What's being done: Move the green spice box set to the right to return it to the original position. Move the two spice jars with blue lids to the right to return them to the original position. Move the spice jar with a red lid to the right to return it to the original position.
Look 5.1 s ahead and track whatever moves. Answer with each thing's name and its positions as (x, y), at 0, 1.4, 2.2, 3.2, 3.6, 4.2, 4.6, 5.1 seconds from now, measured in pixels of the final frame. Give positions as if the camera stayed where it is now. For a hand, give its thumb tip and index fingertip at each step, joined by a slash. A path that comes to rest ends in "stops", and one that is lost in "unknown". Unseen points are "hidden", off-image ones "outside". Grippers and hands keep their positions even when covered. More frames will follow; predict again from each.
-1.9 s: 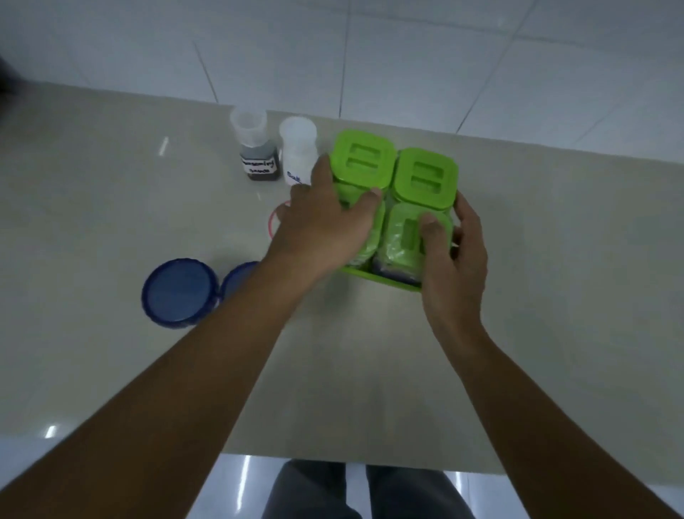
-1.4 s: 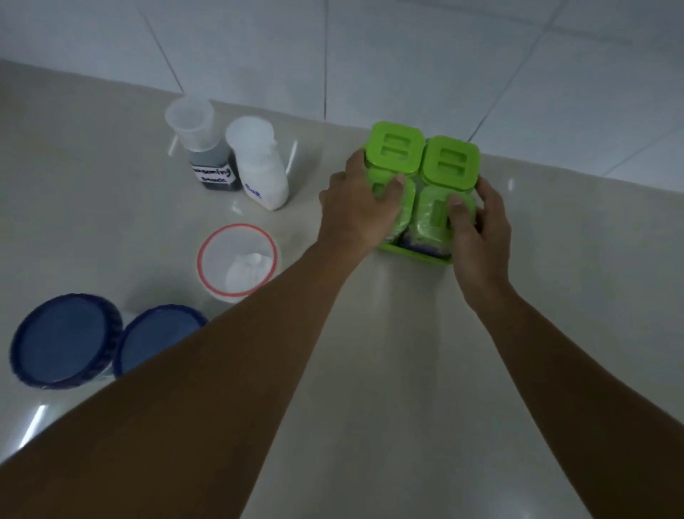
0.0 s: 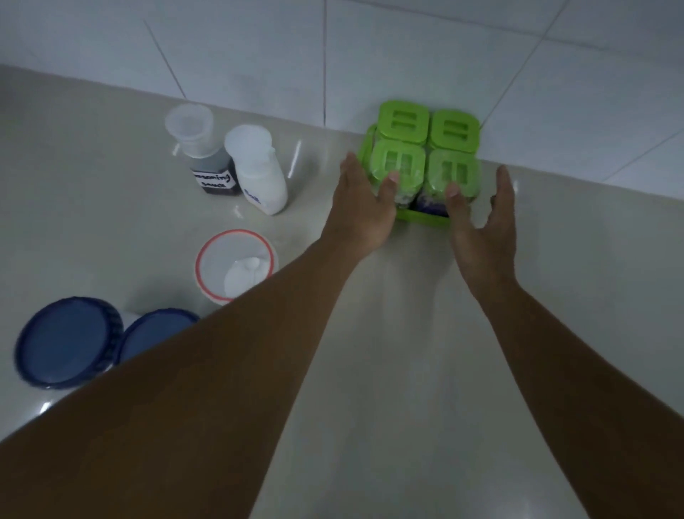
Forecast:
blue-lidded MSG jar: (72, 342) (133, 359) (522, 214) (520, 161) (534, 153) (516, 157) stops
blue-lidded sugar jar: (155, 334) (193, 375) (597, 294) (609, 253) (610, 232) (579, 177) (573, 168) (573, 168)
left hand: (393, 174)/(347, 154) (148, 401)/(150, 319) (541, 239)/(553, 173) (511, 183)/(538, 136) (523, 191)/(561, 131) (487, 295)/(480, 256) (486, 294)/(481, 256) (491, 298)/(480, 260)
right hand: (450, 185)/(498, 169) (170, 410)/(201, 342) (574, 305)/(631, 271) (584, 258)/(654, 230) (586, 237)/(654, 210) (550, 200)/(602, 153) (558, 195)/(599, 148) (564, 224)/(640, 193)

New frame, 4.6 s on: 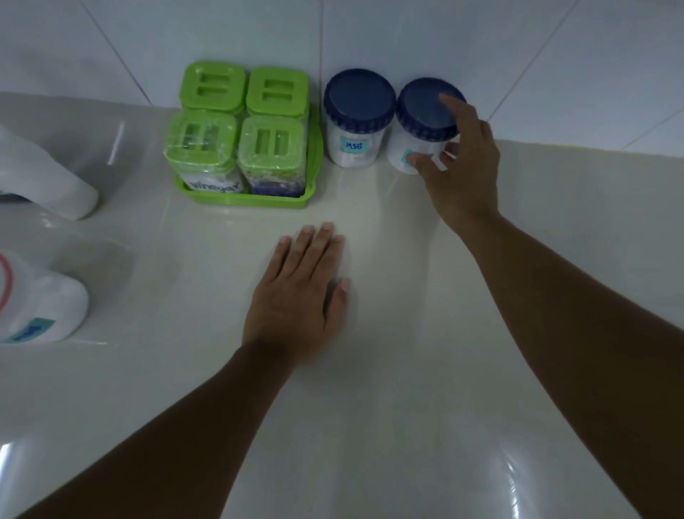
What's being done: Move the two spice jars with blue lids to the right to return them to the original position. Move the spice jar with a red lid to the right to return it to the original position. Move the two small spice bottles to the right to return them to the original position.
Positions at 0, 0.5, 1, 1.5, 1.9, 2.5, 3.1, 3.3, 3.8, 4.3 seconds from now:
clear jar with red-rimmed lid: (37, 300) (37, 300) (37, 300) (7, 284) (159, 243) (485, 218) (499, 138) (498, 129) stops
left hand: (339, 281)/(334, 238) (337, 285)/(335, 242) (60, 438)/(66, 385) (17, 433)/(0, 372) (67, 409)/(58, 345) (378, 276)/(373, 222) (388, 262)/(378, 213) stops
right hand: (413, 156)/(443, 97) (410, 189)/(481, 143) (143, 290)/(155, 229) outside (95, 298)/(164, 206) (441, 237)/(539, 191) (461, 152)/(543, 108) (451, 151)/(556, 103) (451, 157)/(530, 115) (451, 164)/(533, 123)

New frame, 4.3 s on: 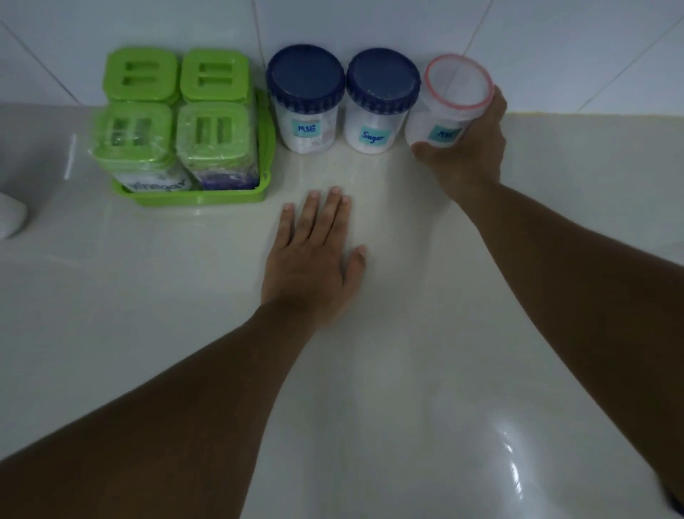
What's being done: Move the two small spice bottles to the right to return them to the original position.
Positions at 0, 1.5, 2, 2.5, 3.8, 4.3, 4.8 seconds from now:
small dark seasoning sauce bottle: hidden outside (74, 225) (409, 197) (508, 92) stops
small white salt bottle: (11, 215) outside (190, 191) (488, 181) (562, 163) (558, 164) (574, 120)
left hand: (358, 249)/(342, 199) outside (81, 225)/(35, 184) (450, 206)/(408, 163) (551, 111)/(506, 43) (557, 103)/(513, 38) (493, 222)/(466, 196)
right hand: (411, 139)/(488, 90) outside (107, 201)/(152, 172) (477, 181)/(523, 148) (572, 156)/(616, 126) (571, 155)/(611, 124) (588, 106)/(625, 74)

